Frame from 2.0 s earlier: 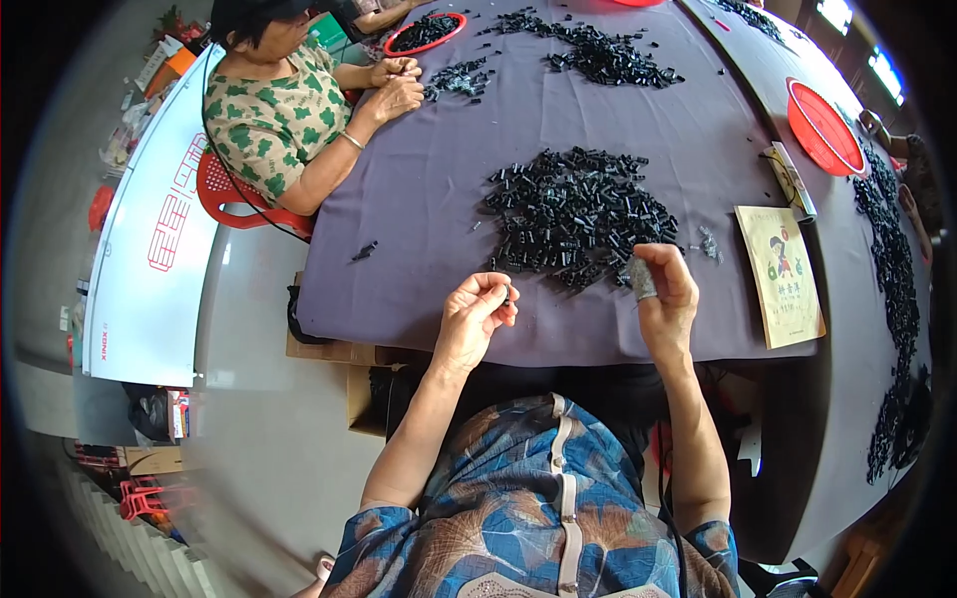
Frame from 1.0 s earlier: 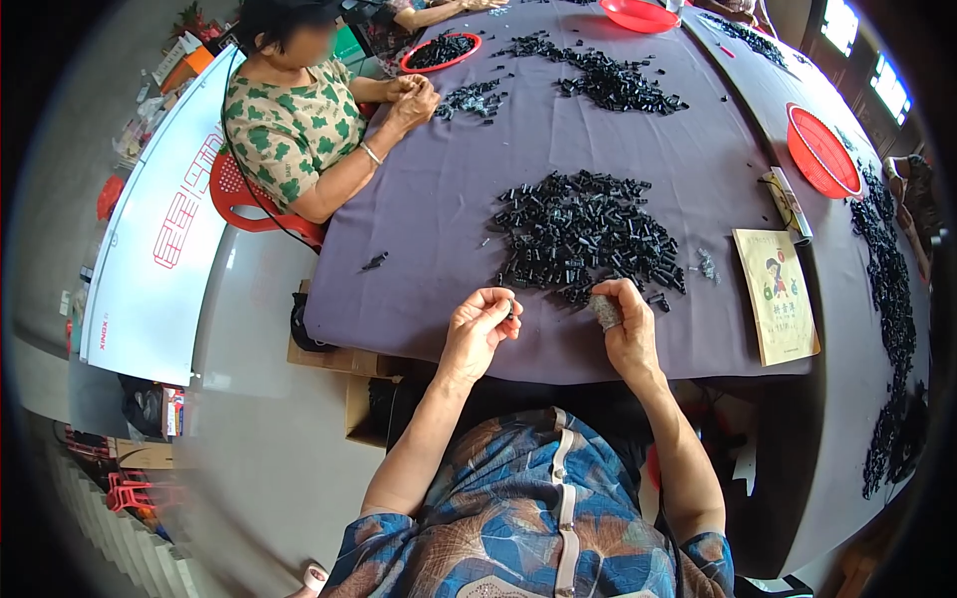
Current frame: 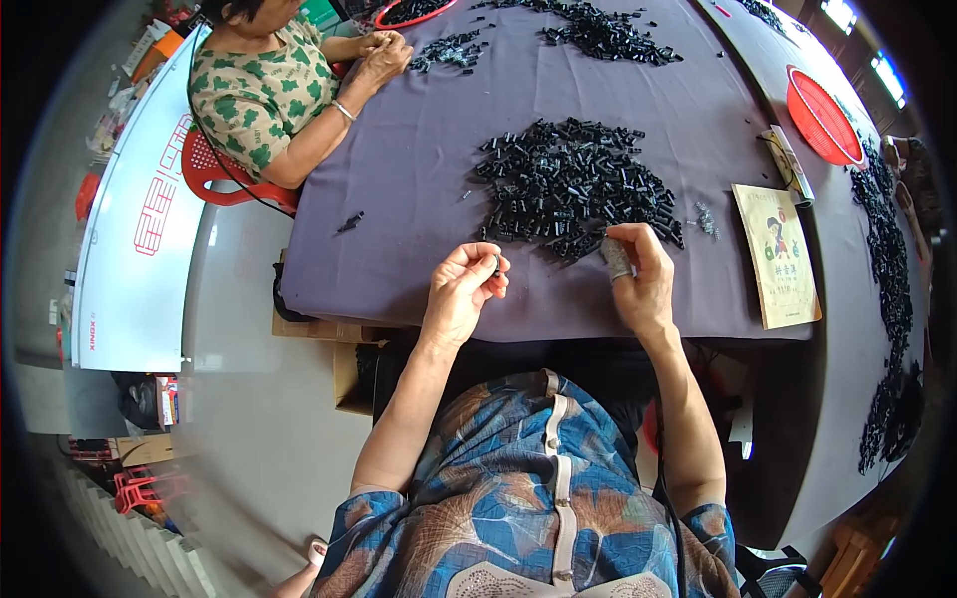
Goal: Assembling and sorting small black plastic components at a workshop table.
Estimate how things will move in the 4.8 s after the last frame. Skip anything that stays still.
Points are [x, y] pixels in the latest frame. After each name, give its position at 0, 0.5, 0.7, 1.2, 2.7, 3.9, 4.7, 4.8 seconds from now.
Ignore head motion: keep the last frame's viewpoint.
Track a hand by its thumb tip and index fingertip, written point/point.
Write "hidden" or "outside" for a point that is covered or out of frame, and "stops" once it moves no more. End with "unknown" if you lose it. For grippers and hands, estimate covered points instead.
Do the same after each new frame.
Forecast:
small black plastic piece: [496, 274] [495, 269] [497, 262] [474, 255] hidden hidden hidden hidden
left hand: [489, 256]/[496, 250] [487, 254]/[492, 249] [486, 252]/[493, 243] [468, 238]/[473, 234] [539, 236]/[538, 228] [565, 273]/[566, 259] [566, 277]/[564, 269] [566, 277]/[564, 270]
right hand: [621, 259]/[614, 233] [627, 261]/[614, 235] [604, 275]/[586, 251] [585, 275]/[578, 255] [588, 274]/[576, 251] [582, 272]/[580, 257] stops

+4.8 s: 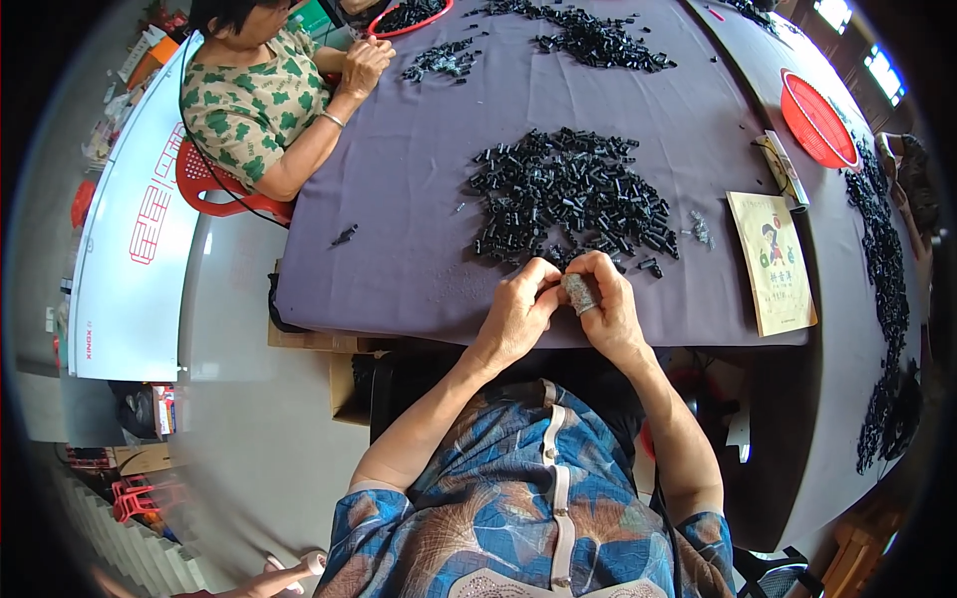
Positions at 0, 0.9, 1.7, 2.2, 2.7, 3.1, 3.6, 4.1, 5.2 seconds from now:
left hand: [561, 288]/[559, 281] [552, 278]/[550, 280] [543, 267]/[539, 279] [507, 258]/[508, 270] [509, 262]/[511, 273] [500, 260]/[503, 272] [520, 269]/[518, 279] [540, 278]/[535, 288] [545, 287]/[547, 288]
right hand: [576, 288]/[573, 273] [584, 265]/[576, 257] [589, 266]/[583, 262] [595, 258]/[583, 249] [579, 273]/[576, 261] [575, 281]/[566, 262] [555, 297]/[555, 287] [549, 309]/[547, 290] [555, 317]/[539, 282]

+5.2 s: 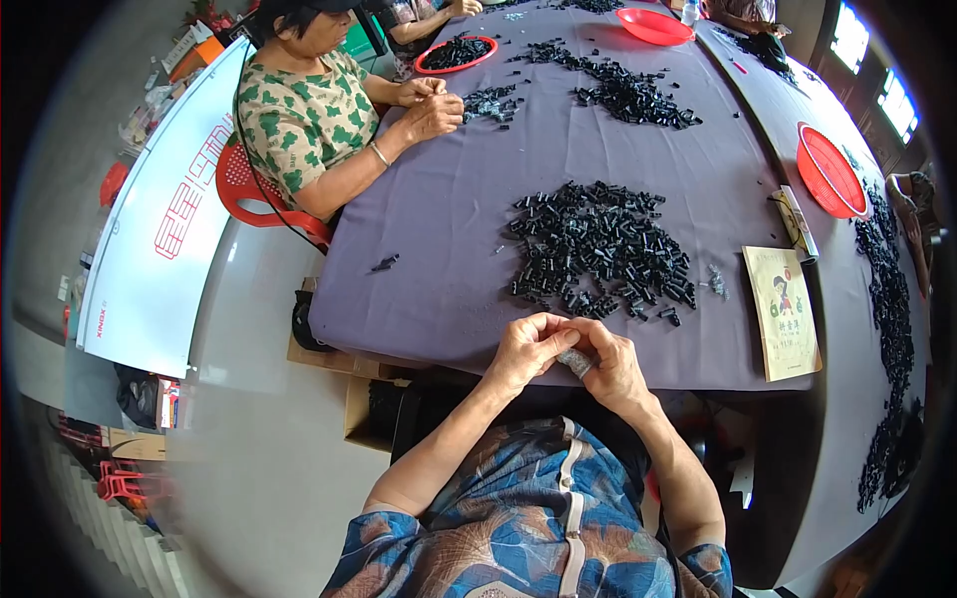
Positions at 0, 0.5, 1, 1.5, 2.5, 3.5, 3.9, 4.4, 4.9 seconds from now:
right hand: [579, 357]/[569, 324] [581, 355]/[571, 317] [583, 355]/[570, 318] [578, 352]/[569, 319] [577, 349]/[568, 317] [583, 353]/[569, 324] [572, 346]/[566, 316] [577, 355]/[569, 312] [586, 340]/[580, 305]

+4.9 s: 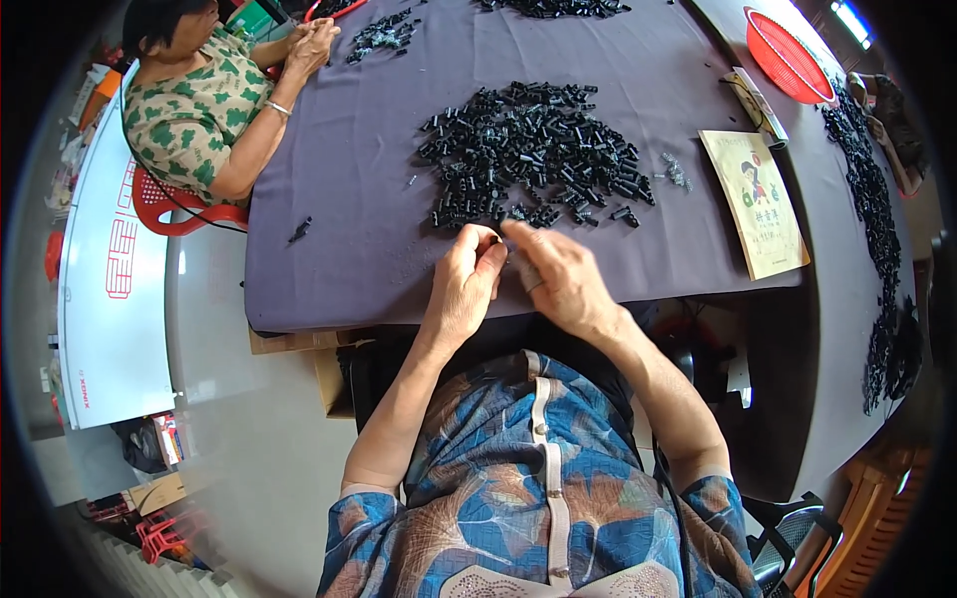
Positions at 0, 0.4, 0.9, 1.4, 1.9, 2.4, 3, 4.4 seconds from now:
small black plastic piece: hidden hidden hidden hidden hidden [483, 236] [502, 256] [520, 259]
left hand: [497, 244]/[497, 249] [429, 244]/[431, 240] [452, 252]/[449, 246] [457, 255]/[454, 252] [456, 251]/[454, 244] [469, 249]/[474, 236] [501, 253]/[510, 235] [516, 248]/[520, 249]
right hand: [531, 261]/[514, 223] [591, 229]/[571, 201] [539, 271]/[537, 261] [571, 211]/[565, 201] [484, 231]/[489, 227] [499, 250]/[498, 240] [522, 273]/[507, 249] [522, 274]/[529, 260]

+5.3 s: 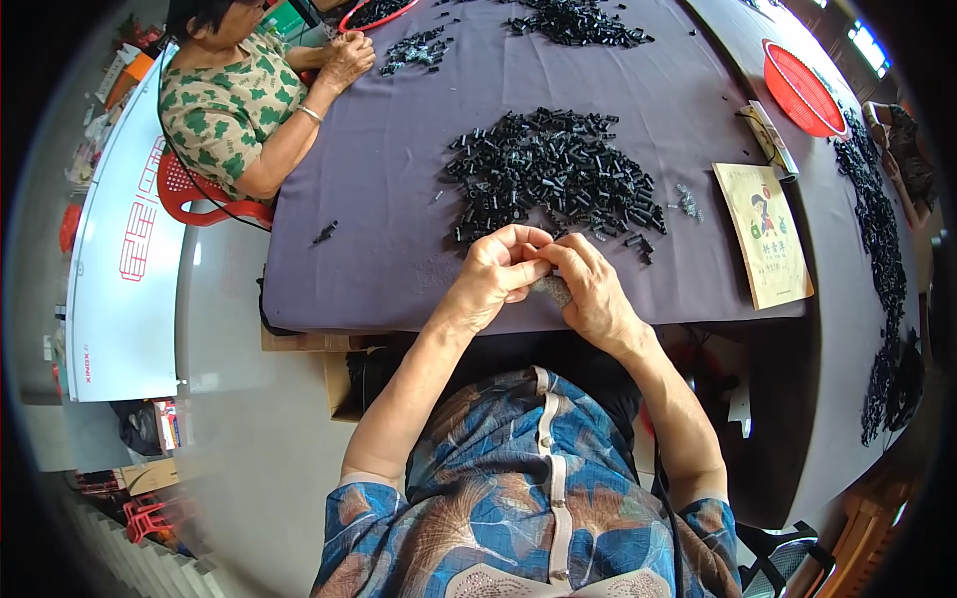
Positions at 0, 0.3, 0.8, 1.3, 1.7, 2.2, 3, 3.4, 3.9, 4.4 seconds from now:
small black plastic piece: [535, 251] [534, 258] [532, 270] [475, 247] [475, 247] hidden hidden hidden hidden hidden
left hand: [546, 260]/[549, 241] [527, 283]/[528, 263] [527, 261]/[535, 252] [424, 248]/[443, 251] [445, 240]/[459, 236] [475, 251]/[473, 244] [492, 241]/[492, 242] [488, 242]/[493, 234] [502, 251]/[506, 242] [497, 238]/[501, 235]
right hand: [559, 284]/[541, 251] [545, 306]/[522, 273] [538, 289]/[530, 260] [576, 281]/[557, 261] [564, 290]/[545, 270] [560, 291]/[544, 270] [554, 288]/[547, 269] [668, 213]/[669, 205] [681, 213]/[673, 200] [626, 220]/[622, 204]

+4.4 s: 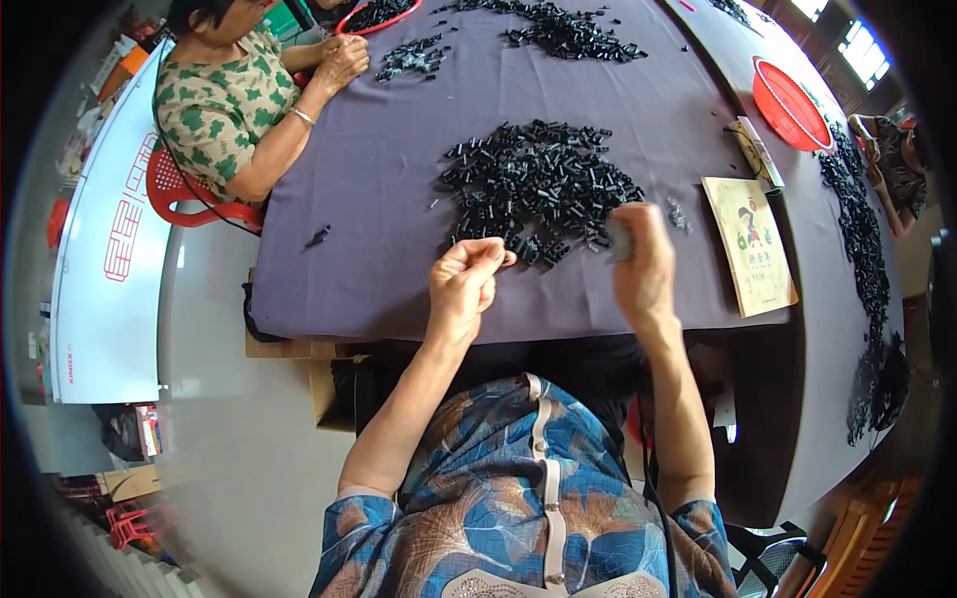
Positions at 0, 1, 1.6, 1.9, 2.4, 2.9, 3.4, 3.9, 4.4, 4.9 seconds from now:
left hand: [493, 246]/[497, 244] [517, 257]/[517, 258] [517, 268]/[521, 268] [516, 268]/[515, 270] [509, 263]/[513, 256] [504, 258]/[513, 260] [514, 262]/[521, 259] [508, 259]/[514, 258] [509, 257]/[517, 257] [517, 261]/[521, 260]
right hand: [620, 232]/[618, 216] [535, 285]/[535, 269] [544, 297]/[533, 276] [544, 300]/[531, 275] [614, 235]/[614, 219] [596, 262]/[582, 246] [599, 245]/[583, 230] [578, 232]/[570, 226] [544, 288]/[536, 265] [539, 290]/[534, 269]

